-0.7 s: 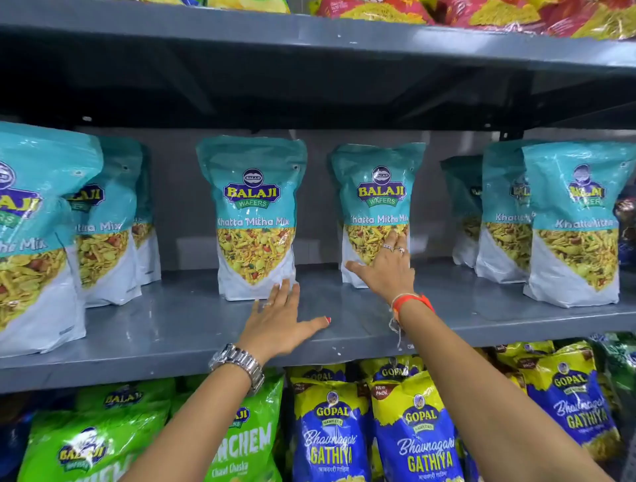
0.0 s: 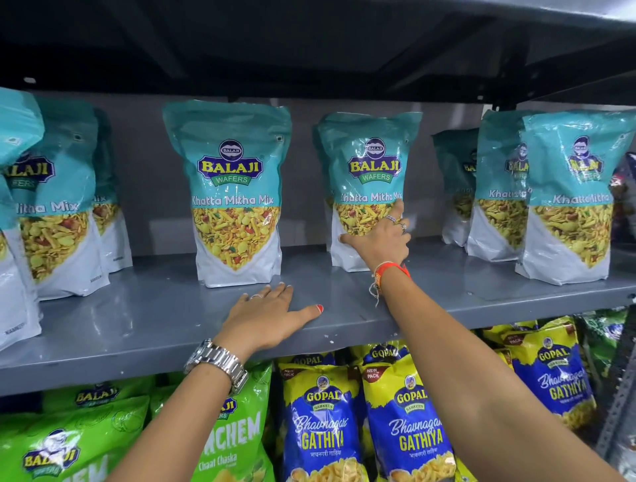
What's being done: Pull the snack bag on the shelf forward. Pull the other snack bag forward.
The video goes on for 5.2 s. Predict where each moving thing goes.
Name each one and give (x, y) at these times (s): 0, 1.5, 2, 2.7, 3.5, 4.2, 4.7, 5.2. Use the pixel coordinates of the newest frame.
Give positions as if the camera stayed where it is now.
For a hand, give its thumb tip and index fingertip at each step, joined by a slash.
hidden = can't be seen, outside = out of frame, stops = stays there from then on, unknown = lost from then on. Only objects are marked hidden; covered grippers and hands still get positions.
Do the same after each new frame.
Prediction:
teal Balaji snack bag: (370, 191) (397, 199) (402, 198) stops
teal Balaji snack bag: (234, 194) (234, 194) (234, 194) (226, 195) (215, 200) (210, 206) (207, 205) (202, 204)
left hand: (319, 307)/(293, 282) (320, 306)/(291, 284) (230, 322)/(200, 308) (172, 327)/(157, 298) (167, 323)/(156, 303) (137, 334)/(160, 315) (157, 323)/(157, 317) (159, 318)/(150, 317)
right hand: (339, 235)/(401, 202) (365, 260)/(444, 212) (270, 255)/(317, 209) (193, 244)/(276, 210) (183, 265)/(278, 220) (170, 283)/(286, 225) (168, 277)/(280, 224) (167, 275)/(285, 229)

